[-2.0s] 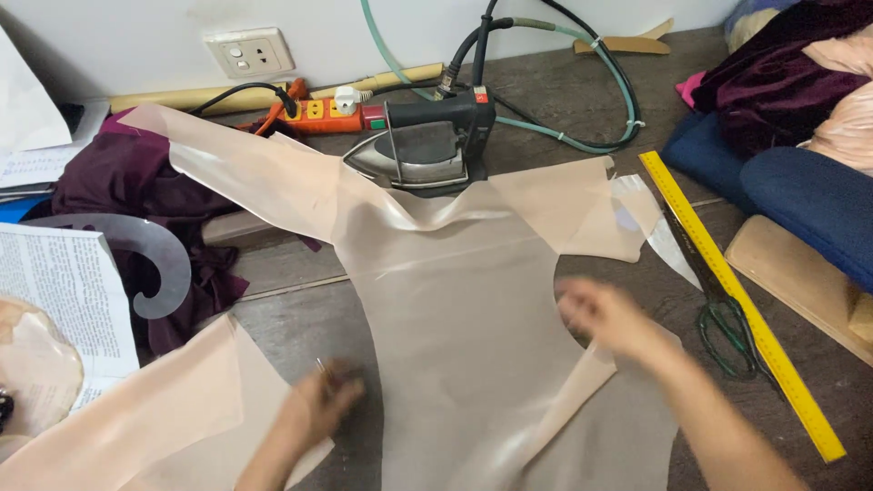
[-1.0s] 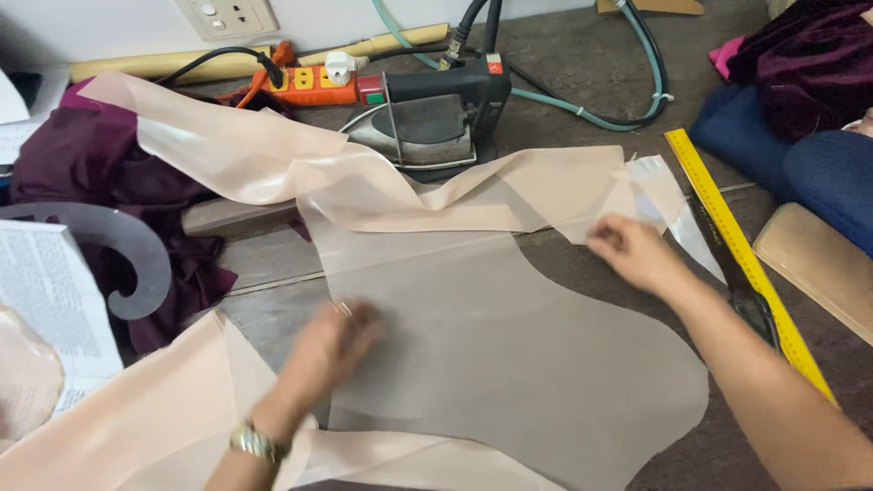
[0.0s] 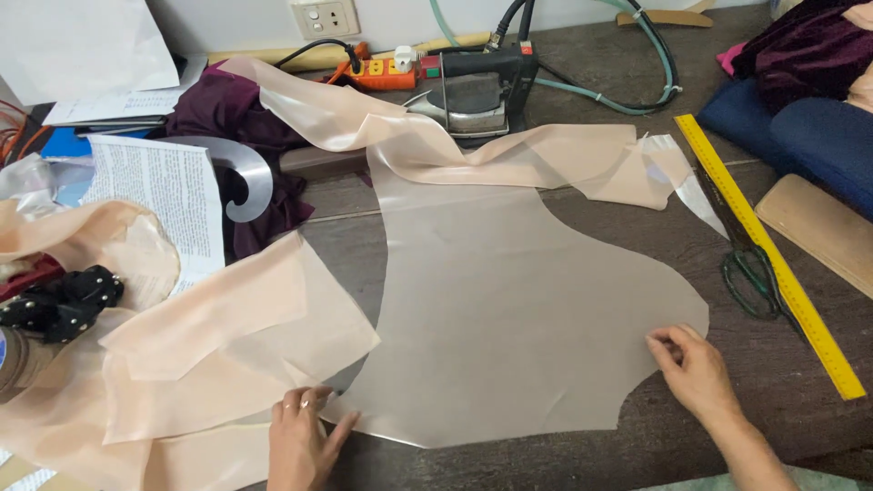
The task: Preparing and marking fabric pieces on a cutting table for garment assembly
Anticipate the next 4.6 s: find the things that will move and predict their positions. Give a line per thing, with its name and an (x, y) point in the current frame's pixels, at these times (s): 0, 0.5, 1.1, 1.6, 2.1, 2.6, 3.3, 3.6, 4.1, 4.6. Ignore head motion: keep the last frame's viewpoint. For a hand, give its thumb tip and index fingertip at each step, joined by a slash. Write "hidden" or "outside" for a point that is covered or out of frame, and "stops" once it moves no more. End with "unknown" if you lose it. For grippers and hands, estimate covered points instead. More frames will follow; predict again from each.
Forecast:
left hand: (354, 417)/(329, 391) (349, 420)/(339, 421) (345, 462)/(337, 447) (342, 467)/(325, 458) (442, 413)/(423, 363) (358, 449)/(323, 419) (347, 479)/(322, 482) (350, 480)/(321, 481) (430, 419)/(410, 374) (371, 250)/(362, 223)
right hand: (652, 342)/(649, 340) (670, 383)/(674, 393) (633, 415)/(639, 431) (636, 429)/(645, 442) (593, 363)/(609, 320) (648, 439)/(637, 414) (645, 455)/(638, 441) (647, 464)/(639, 445) (588, 354)/(577, 330) (570, 167)/(565, 162)

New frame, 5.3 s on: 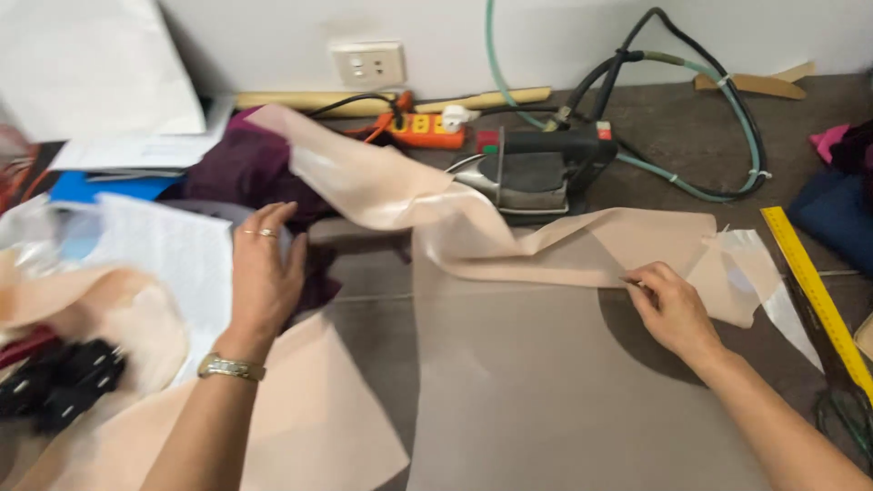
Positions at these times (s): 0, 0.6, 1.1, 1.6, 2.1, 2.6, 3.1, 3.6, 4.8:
blank white paper sheet: (89, 65) (89, 65) (89, 65) (99, 67) (120, 75) (119, 88) (109, 88) (108, 92) (112, 98)
left hand: (302, 241)/(293, 206) outside outside outside outside outside outside outside outside
right hand: (629, 290)/(620, 278) (375, 311)/(377, 311) (383, 318)/(392, 329) (372, 322)/(380, 337) (382, 325)/(387, 337) (373, 324)/(379, 337) stops

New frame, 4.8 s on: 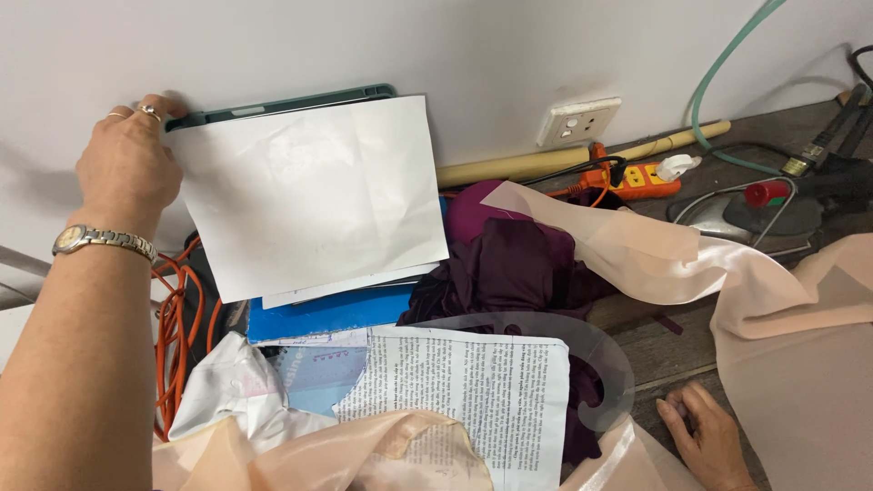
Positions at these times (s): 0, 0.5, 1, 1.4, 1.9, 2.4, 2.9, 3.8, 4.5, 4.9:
blank white paper sheet: (314, 196) (315, 199) (313, 199) (307, 197) (317, 204) (293, 151) (291, 186) stops
left hand: (142, 157)/(177, 117) (153, 156)/(177, 119) (154, 155)/(176, 119) (151, 151)/(179, 120) (161, 166)/(171, 128) (111, 115)/(125, 109) (132, 150)/(122, 123) (412, 363)/(413, 323) outside outside
right hand: (663, 404)/(668, 416) (662, 403)/(668, 413) (661, 404)/(670, 414) (663, 404)/(671, 414) (664, 403)/(671, 413) (662, 402)/(671, 414) (662, 401)/(670, 414) (655, 397)/(669, 404) outside outside

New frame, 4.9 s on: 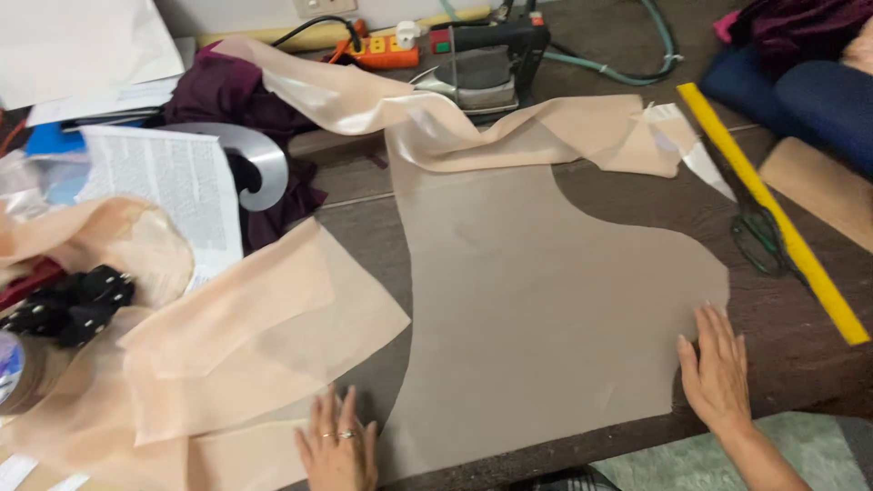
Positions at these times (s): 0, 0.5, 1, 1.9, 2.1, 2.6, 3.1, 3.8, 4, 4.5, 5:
left hand: (373, 427)/(350, 392) (336, 451)/(320, 407) (348, 490)/(317, 486) (357, 487)/(346, 476) (357, 489)/(343, 485) (359, 488)/(339, 490) (356, 442)/(344, 440) (359, 133)/(359, 114) (345, 106)/(357, 78) (341, 110)/(341, 104) (310, 113)/(314, 103)
right hand: (685, 344)/(697, 311) (674, 348)/(684, 317) (683, 401)/(694, 400) (671, 406)/(681, 402) (674, 407)/(689, 406) (674, 409)/(688, 413) (705, 328)/(715, 331) (592, 102)/(582, 97) (589, 97)/(576, 89) (597, 104)/(597, 97) (612, 81)/(608, 72)

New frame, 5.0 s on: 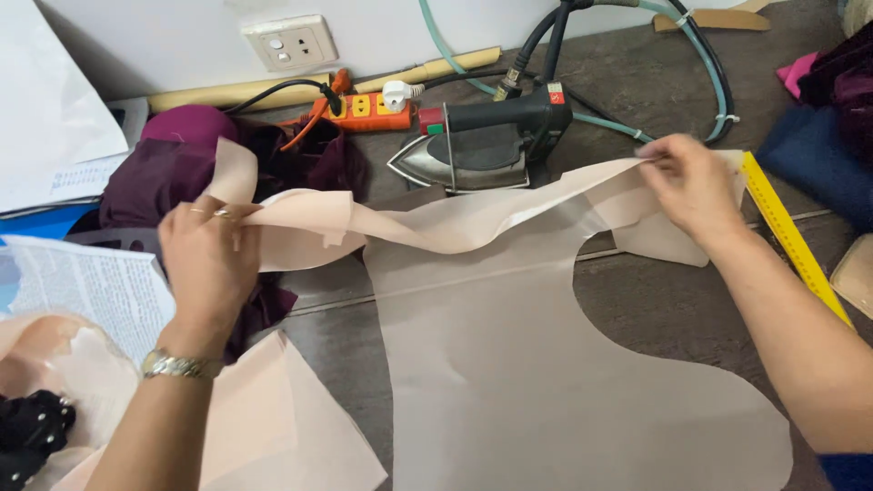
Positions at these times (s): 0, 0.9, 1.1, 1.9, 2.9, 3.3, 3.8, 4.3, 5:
large sheer peach fabric with curved edges: (505, 366) (514, 372) (514, 371) (538, 364) (509, 381) (507, 389) (494, 380) (522, 362) (526, 382)
left hand: (251, 224)/(259, 207) (462, 422)/(435, 377) (490, 392)/(466, 344) (463, 344)/(438, 298) outside outside outside (480, 432)/(461, 379) outside
right hand: (646, 168)/(641, 156) (489, 377)/(476, 334) (493, 375)/(481, 332) (554, 273)/(551, 234) (394, 385)/(379, 348) (391, 381)/(372, 343) (559, 357)/(550, 319) (675, 415)/(684, 373) outside/(692, 490)

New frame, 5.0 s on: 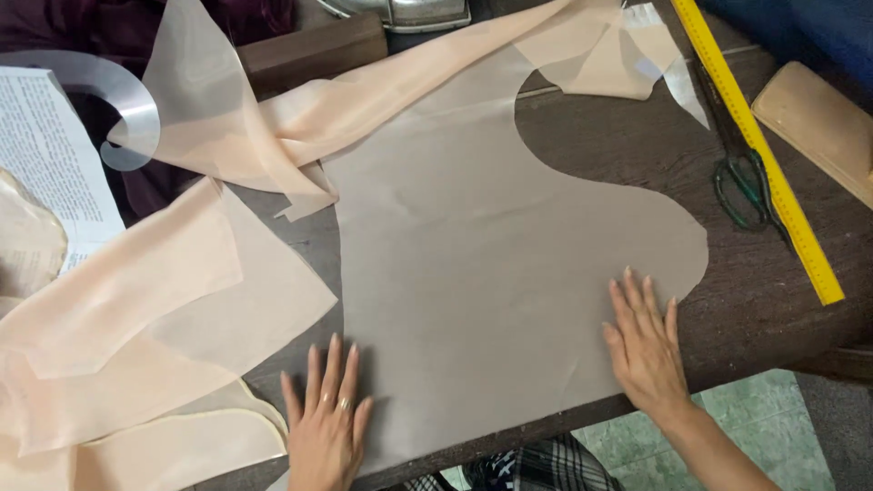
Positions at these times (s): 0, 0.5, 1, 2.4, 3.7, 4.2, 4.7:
small narrow peach fabric piece: (130, 284) (130, 284) (130, 284) (130, 284) (126, 282) (119, 288) outside
left hand: (372, 399)/(354, 349) (366, 432)/(339, 385) (287, 368)/(277, 353) (307, 333)/(292, 328) (266, 310)/(265, 311) (64, 319)/(38, 304) outside
right hand: (608, 329)/(613, 283) (601, 348)/(604, 299) (583, 242)/(568, 218) (559, 262)/(530, 261) (559, 263)/(527, 267) stops

